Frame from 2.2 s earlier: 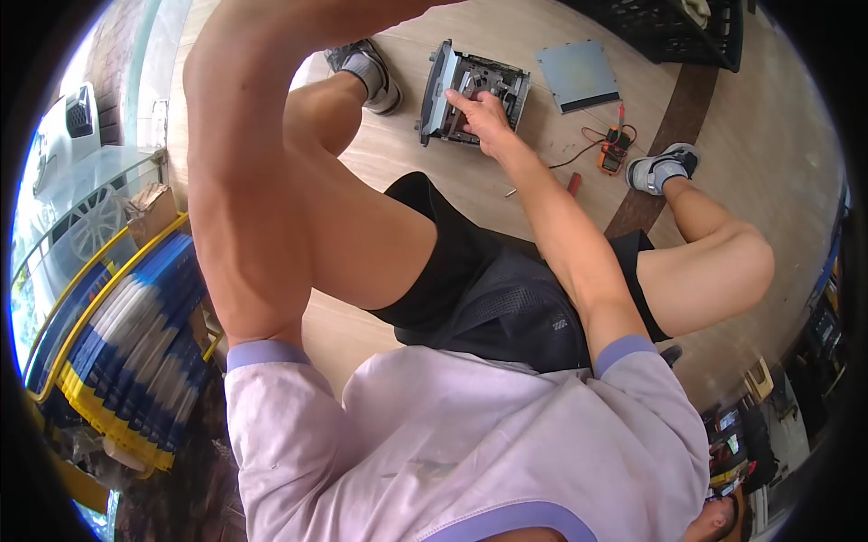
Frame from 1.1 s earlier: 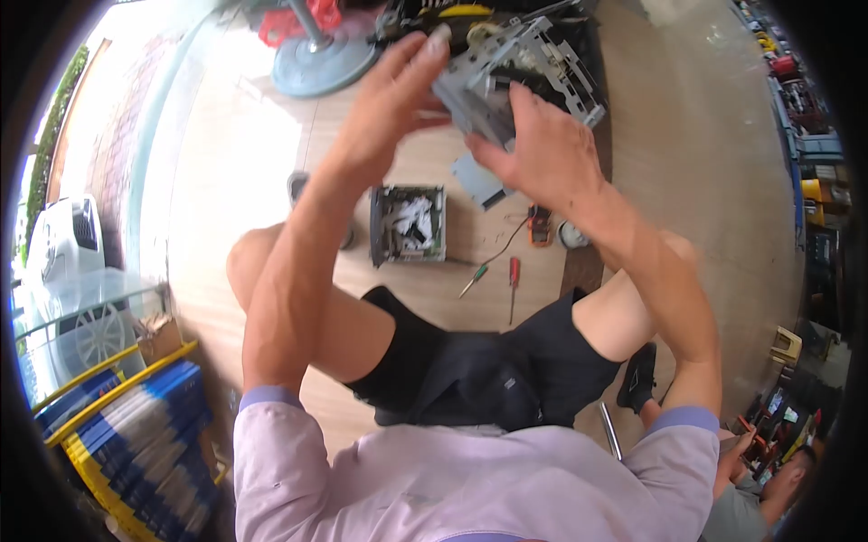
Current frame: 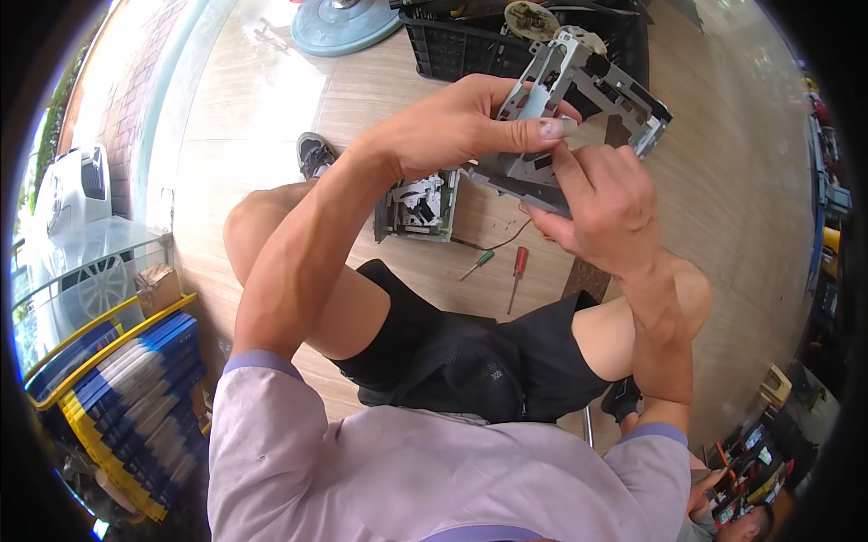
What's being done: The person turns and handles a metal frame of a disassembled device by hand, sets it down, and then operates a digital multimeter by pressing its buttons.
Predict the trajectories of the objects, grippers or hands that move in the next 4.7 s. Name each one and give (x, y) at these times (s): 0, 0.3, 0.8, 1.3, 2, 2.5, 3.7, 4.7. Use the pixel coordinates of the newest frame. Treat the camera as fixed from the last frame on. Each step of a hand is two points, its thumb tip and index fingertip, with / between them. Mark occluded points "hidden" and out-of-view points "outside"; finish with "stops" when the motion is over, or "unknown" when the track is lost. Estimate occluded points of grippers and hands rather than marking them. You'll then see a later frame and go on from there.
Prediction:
metal frame with blue tape: (580, 115) (565, 109) (582, 94) (601, 86) (619, 104) (632, 86) (617, 90) (599, 78)
grey metal chassis plate with flange: (515, 169) (515, 160) (532, 153) (551, 154) (573, 151) (570, 140) (549, 133) (564, 113)
left hand: (562, 133)/(569, 123) (559, 122)/(558, 125) (574, 123)/(567, 129) (591, 85)/(597, 92) (599, 106)/(607, 106) (593, 93)/(608, 101) (584, 77)/(598, 71) (571, 40)/(599, 65)
right hand: (545, 208)/(554, 144) (549, 196)/(560, 138) (611, 119)/(616, 101) (628, 97)/(610, 91) (650, 98)/(618, 93) (662, 92)/(625, 88) (665, 94)/(630, 90) (641, 91)/(608, 95)

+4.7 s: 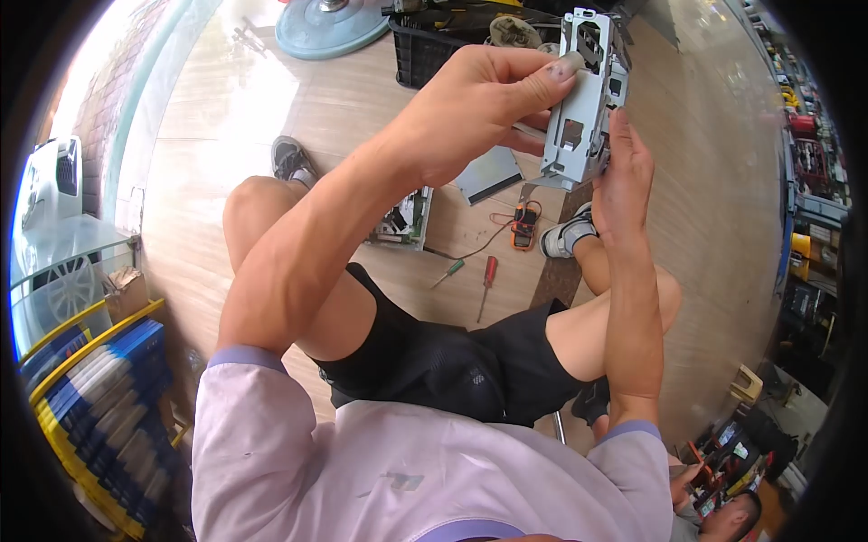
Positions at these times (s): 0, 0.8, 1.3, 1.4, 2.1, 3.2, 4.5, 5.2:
metal frame with blue tape: (589, 98) (595, 88) (600, 89) (601, 87) (600, 84) (591, 81) (597, 110) (606, 91)
grey metal chassis plate with flange: (553, 129) (554, 114) (553, 111) (554, 111) (557, 110) (542, 114) (516, 107) (535, 89)
left hand: (576, 65)/(594, 87) (563, 58)/(581, 84) (561, 55)/(580, 81) (562, 53)/(581, 82) (568, 53)/(576, 100) (561, 49)/(573, 95) (519, 37)/(559, 53) (555, 28)/(570, 60)
right hand: (624, 111)/(591, 112) (618, 109)/(589, 103) (625, 108)/(587, 107) (625, 107)/(587, 106) (596, 107)/(576, 101) (620, 101)/(593, 100) (652, 114)/(619, 105) (649, 117)/(614, 106)

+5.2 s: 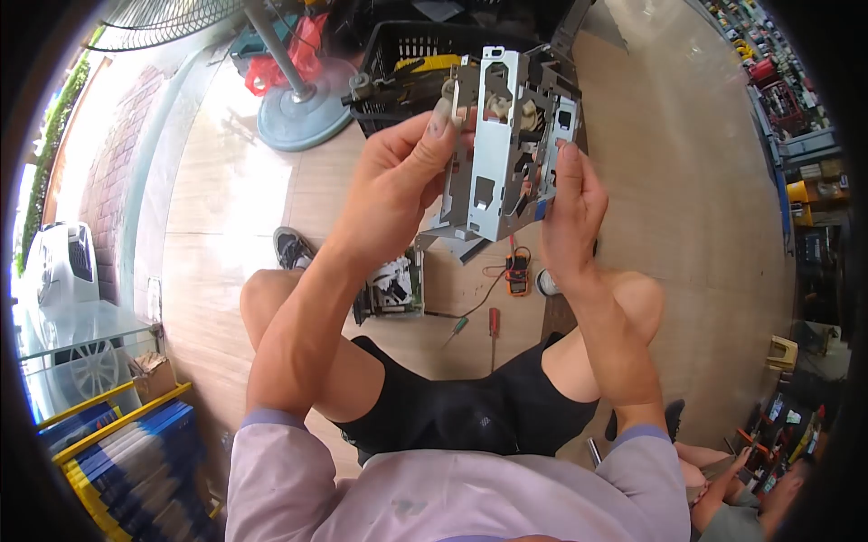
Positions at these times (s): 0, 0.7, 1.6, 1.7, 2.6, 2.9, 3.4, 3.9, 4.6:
metal frame with blue tape: (519, 142) (551, 111) (518, 103) (586, 103) (510, 237) (512, 232) (508, 222) stops
grey metal chassis plate with flange: (457, 163) (484, 103) (455, 156) (449, 156) (450, 253) (448, 251) (449, 247) (450, 236) (449, 230)
left hand: (443, 114)/(479, 127) (444, 171)/(480, 110) (393, 110)/(429, 90) (368, 99)/(423, 92) (428, 143)/(494, 185) (421, 151)/(502, 184) (422, 163)/(502, 188) (410, 174)/(494, 193) (401, 194)/(493, 189)
right hand: (571, 148)/(541, 148) (591, 147)/(558, 143) (549, 141)/(525, 163) (582, 134)/(552, 147) (547, 206)/(526, 179) (553, 211)/(534, 180) (542, 212)/(532, 181) (538, 222)/(534, 185) (537, 219)/(535, 181)

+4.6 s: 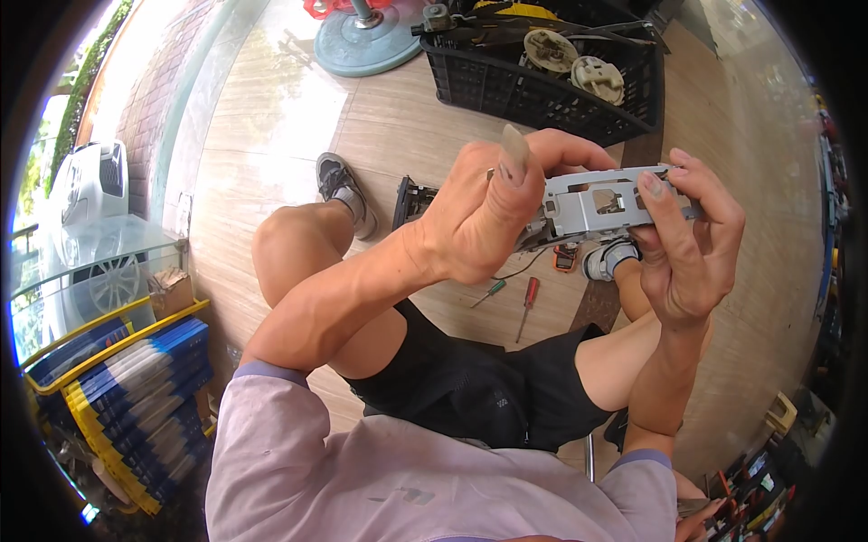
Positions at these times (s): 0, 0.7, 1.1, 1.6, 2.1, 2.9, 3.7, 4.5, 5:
metal frame with blue tape: (606, 207) (587, 216) (579, 216) (580, 211) (593, 220) (616, 110) (597, 132) (704, 214) (615, 147)
grey metal chassis plate with flange: (537, 210) (523, 224) (512, 224) (514, 213) (513, 208) (509, 148) (494, 135) (528, 135) (541, 161)
left hand: (503, 157)/(588, 167) (535, 76)/(594, 161) (550, 76)/(604, 146) (532, 91)/(590, 158) (532, 84)/(584, 148) (439, 34)/(513, 53) (420, 28)/(513, 40) (428, 46)/(521, 55) (482, 83)/(546, 90)
right hand: (637, 223)/(646, 178) (635, 187)/(637, 154) (612, 168)/(611, 144) (602, 163)/(598, 150) (623, 169)/(615, 150) (673, 165)/(676, 133) (649, 190)/(675, 123) (665, 181)/(679, 129) (651, 170)/(649, 158)

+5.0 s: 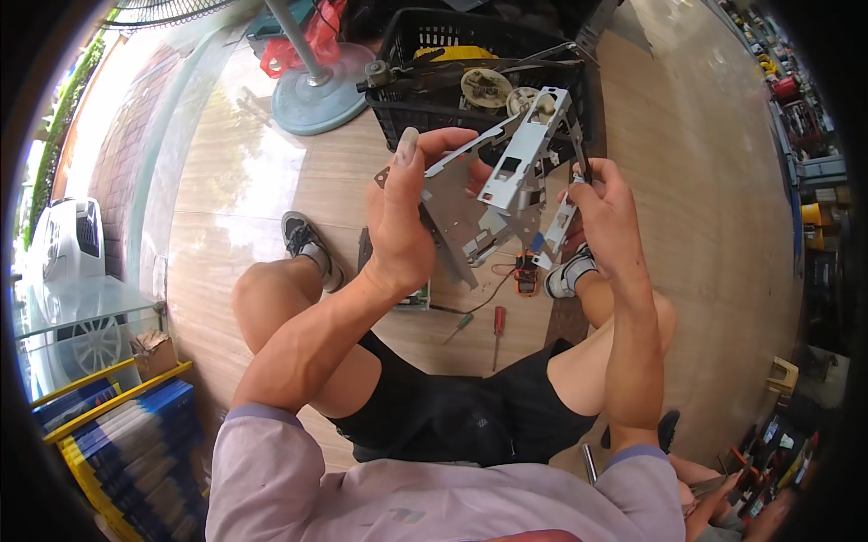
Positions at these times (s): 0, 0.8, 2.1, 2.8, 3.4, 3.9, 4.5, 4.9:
metal frame with blue tape: (540, 169) (550, 163) (545, 177) (544, 189) (523, 147) (519, 149) (512, 152) (508, 150)
grey metal chassis plate with flange: (461, 196) (435, 170) (430, 200) (433, 209) (419, 177) (413, 180) (416, 189) (417, 188)
left hand: (401, 142)/(462, 134) (347, 131)/(437, 112) (370, 265)/(457, 130) (386, 296)/(465, 148) (326, 187)/(443, 115) (304, 133)/(437, 100) (311, 136)/(444, 98) (309, 128)/(441, 95)
right hand: (576, 183)/(573, 173) (563, 179)/(562, 171) (550, 181)/(547, 165) (548, 180)/(546, 161) (549, 168)/(552, 161) (555, 166)/(559, 159) stops

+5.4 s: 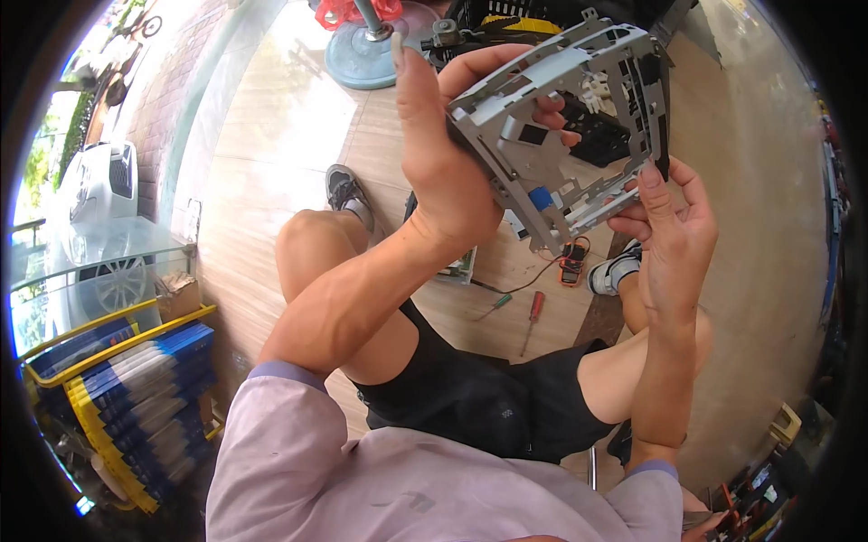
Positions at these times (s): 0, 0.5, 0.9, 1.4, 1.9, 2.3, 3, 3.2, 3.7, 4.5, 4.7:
metal frame with blue tape: (570, 133) (547, 128) (543, 144) (551, 166) (560, 158) (573, 158) (576, 149) (578, 152) (586, 149) stops
grey metal chassis plate with flange: (522, 160) (512, 147) (488, 177) (480, 175) (482, 145) (501, 145) (504, 137) (505, 136) (518, 129) stops
left hand: (381, 56)/(523, 51) (393, 45)/(502, 44) (424, 33)/(504, 57) (442, 46)/(511, 77) (483, 53)/(545, 90) (490, 63)/(551, 94) (488, 67)/(561, 95) (489, 69)/(559, 97) (495, 64)/(556, 86) (501, 57)/(558, 77) (498, 60)/(553, 83)
right hand: (649, 166)/(646, 158) (642, 195)/(648, 147) (598, 221)/(609, 182) (609, 223)/(620, 184) (599, 216)/(620, 187) (603, 222)/(626, 196) (622, 219)/(640, 192) (623, 219)/(642, 192) (634, 211)/(648, 185) (650, 197)/(655, 176) (652, 196)/(658, 174)

